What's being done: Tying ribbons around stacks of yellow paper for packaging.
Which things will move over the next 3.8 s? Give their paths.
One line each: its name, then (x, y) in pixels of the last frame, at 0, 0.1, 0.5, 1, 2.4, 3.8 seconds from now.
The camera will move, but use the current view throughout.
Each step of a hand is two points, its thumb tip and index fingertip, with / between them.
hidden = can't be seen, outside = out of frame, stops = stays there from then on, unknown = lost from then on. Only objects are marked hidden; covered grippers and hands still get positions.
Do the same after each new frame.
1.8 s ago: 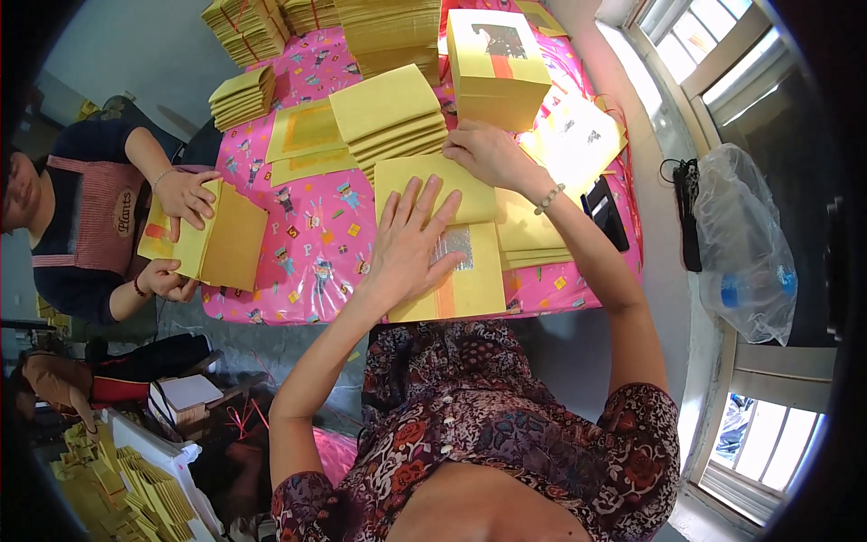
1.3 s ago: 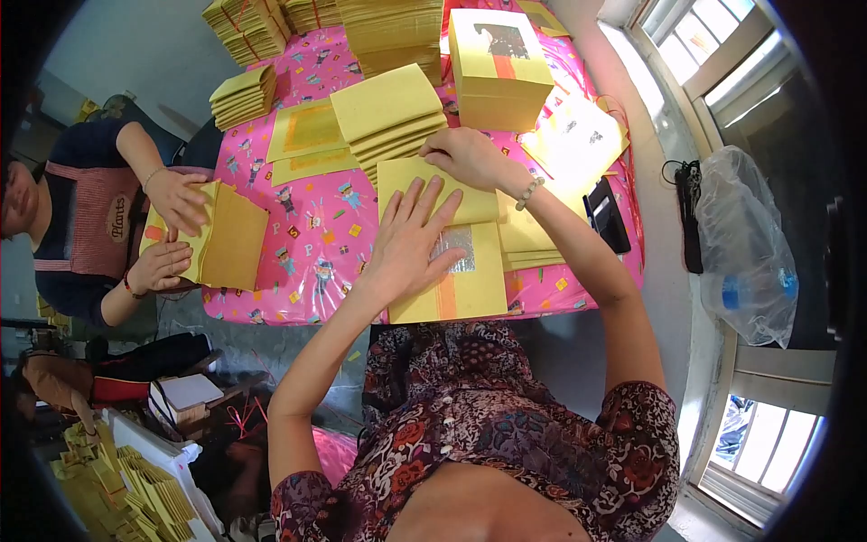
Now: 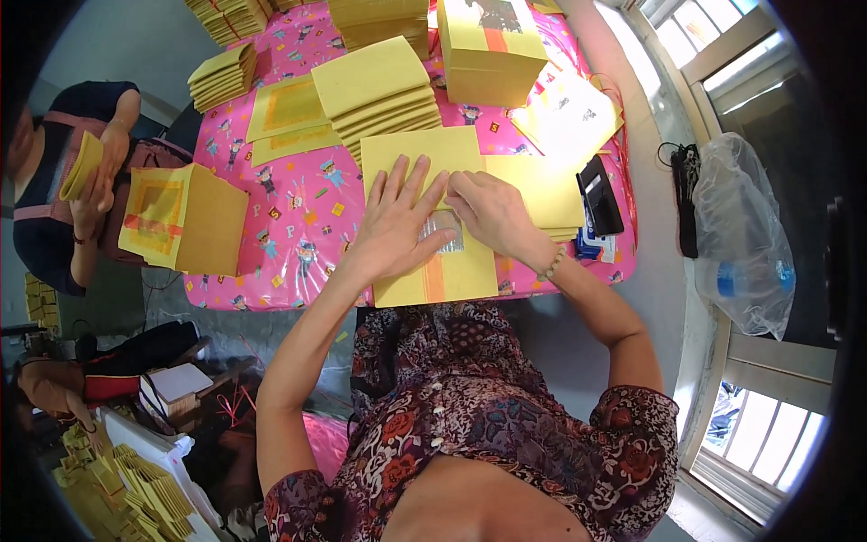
yellow paper bunch with silver foil: (423, 167) (422, 167) (420, 167) (421, 159) (520, 194) (530, 194)
yellow paper bunch with silver foil: (436, 233) (436, 233) (436, 233) (436, 233) (436, 233) (427, 217)
left hand: (448, 234)/(441, 175) (450, 234)/(442, 174) (445, 237)/(437, 169) (406, 204)/(417, 169) (423, 255)/(433, 234) (413, 299)/(407, 281)
right hand: (450, 201)/(458, 192) (450, 202)/(456, 191) (448, 201)/(453, 184) (442, 194)/(442, 175) (554, 202)/(560, 179) (458, 296)/(461, 274)

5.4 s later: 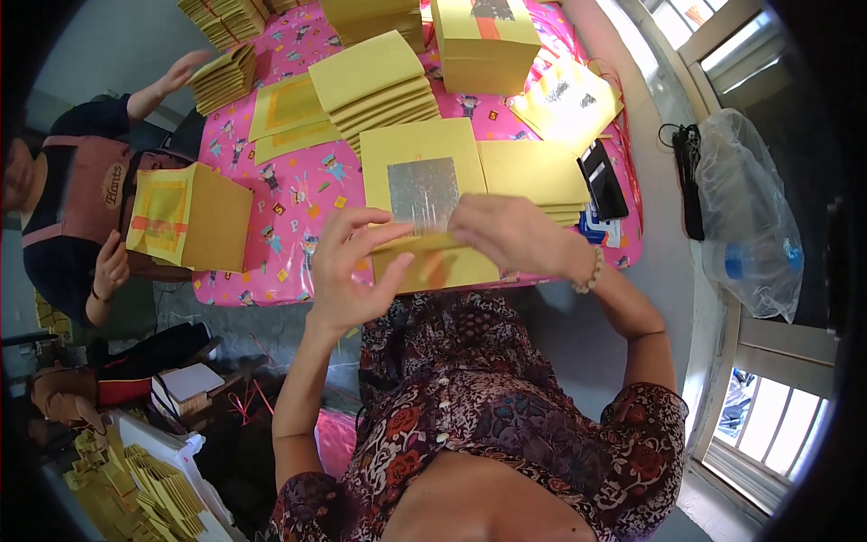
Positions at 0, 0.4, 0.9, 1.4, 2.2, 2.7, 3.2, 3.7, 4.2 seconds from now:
yellow paper bunch with silver foil: (424, 194) (421, 158) (423, 157) (423, 160) (419, 161) (417, 159) (418, 158) (416, 159) (414, 129)
left hand: (407, 260)/(407, 242) (442, 221)/(442, 168) (446, 209)/(438, 158) (449, 215)/(437, 161) (444, 219)/(433, 163) (444, 221)/(434, 163) (430, 223)/(420, 163) (421, 209)/(408, 154) (388, 169)/(403, 133)
right hand: (459, 242)/(462, 229) (434, 121)/(439, 118) (417, 125)/(414, 120) (411, 125)/(410, 123) (436, 142)/(442, 134) (454, 193)/(465, 181) (453, 193)/(464, 182) (448, 195)/(460, 180) (456, 140)/(471, 117)

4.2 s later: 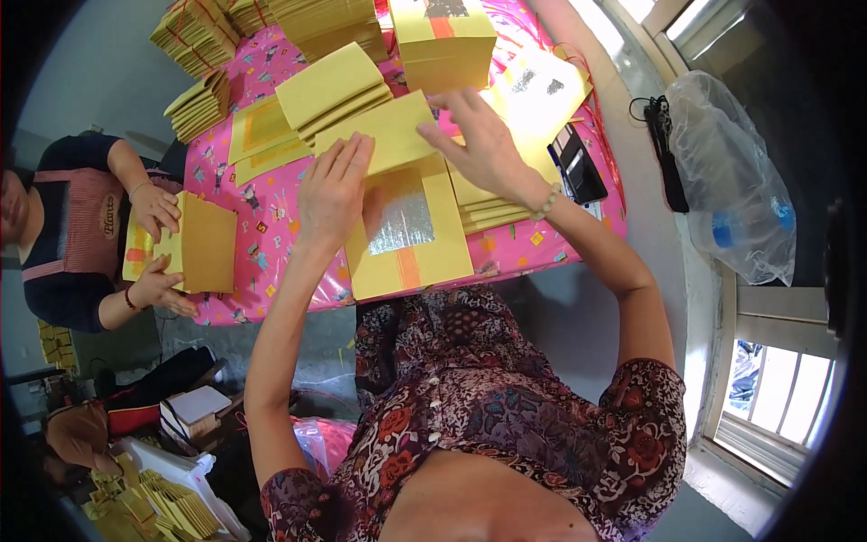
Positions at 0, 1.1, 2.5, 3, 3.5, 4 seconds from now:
yellow paper bunch with silver foil: (378, 135) (498, 171) (496, 183) (499, 171) stops
left hand: (360, 177)/(370, 141) (392, 239)/(393, 213) (393, 241)/(395, 215) (379, 251)/(374, 233) (399, 295)/(385, 270) (394, 279)/(382, 277)
right hand: (420, 142)/(433, 117) (537, 175)/(544, 151) (487, 208)/(487, 195) (485, 198)/(487, 189) (448, 287)/(448, 260) (444, 270)/(451, 262)

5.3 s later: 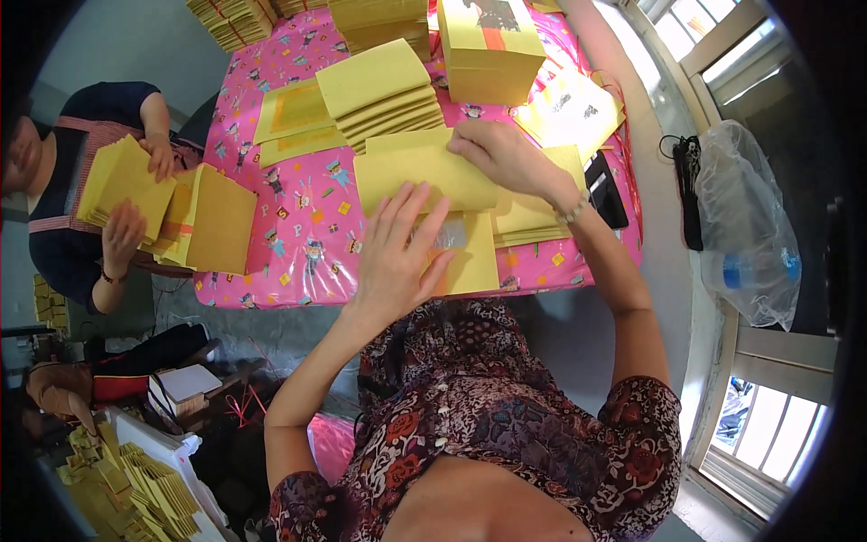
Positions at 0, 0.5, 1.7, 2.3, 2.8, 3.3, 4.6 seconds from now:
yellow paper bunch with silver foil: (425, 173) (425, 167) (425, 171) (423, 168) (424, 168) (422, 156) (524, 186)
left hand: (441, 250)/(443, 202) (446, 218)/(440, 164) (448, 221)/(440, 169) unknown
right hand: (452, 147)/(460, 146) (431, 128)/(433, 124) (416, 133)/(412, 133) (458, 203)/(467, 192) (456, 206)/(458, 186) (451, 188)/(453, 162) (562, 200)/(566, 178)

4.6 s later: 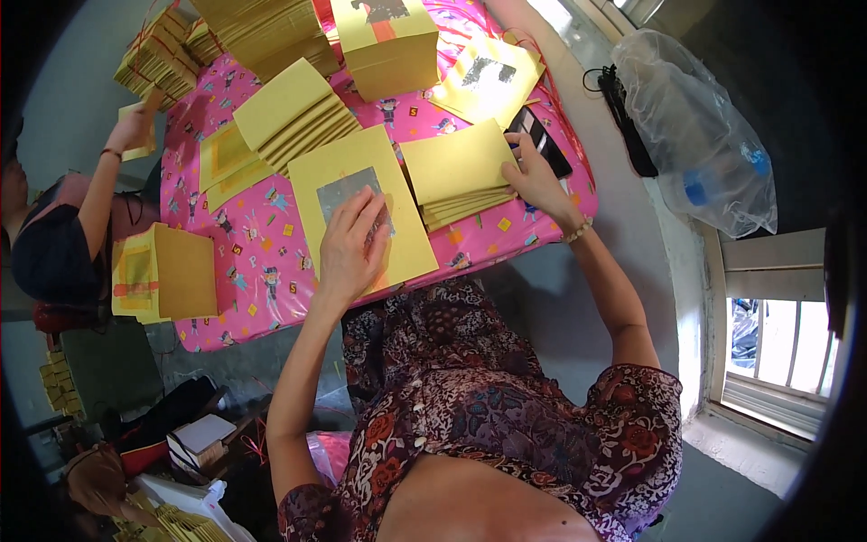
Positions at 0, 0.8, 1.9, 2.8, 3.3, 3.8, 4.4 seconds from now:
yellow paper bunch with silver foil: (356, 207) (356, 207) (356, 207) (340, 216) (341, 217) (341, 216) (330, 214)
left hand: (384, 228)/(381, 195) (371, 234)/(373, 204) (353, 250)/(354, 231) (378, 298)/(364, 274) (375, 287)/(366, 281) (375, 282)/(366, 280) (364, 281)/(357, 261)
right hand: (503, 166)/(504, 142) (472, 147)/(463, 141) (457, 181)/(454, 172) (419, 275)/(415, 264) (415, 270)/(419, 261) (414, 268)/(419, 259) (410, 252)/(406, 235)

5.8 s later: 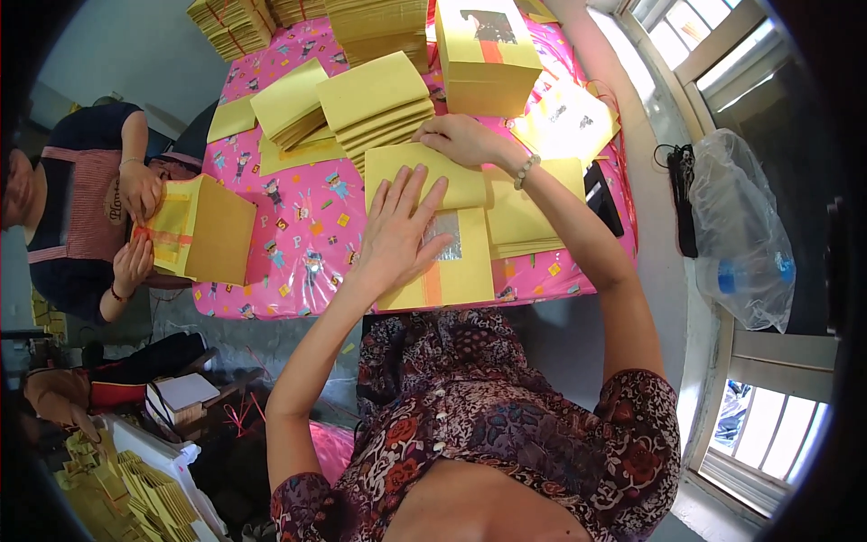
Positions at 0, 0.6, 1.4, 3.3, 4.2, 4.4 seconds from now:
left hand: (448, 237)/(443, 179) (446, 237)/(441, 178) (395, 206)/(357, 168) (450, 249)/(448, 201) stops
right hand: (423, 141)/(419, 140) (478, 150)/(489, 133) (469, 193)/(475, 180) (456, 135)/(458, 113) (420, 147)/(416, 146) (422, 144)/(417, 136)

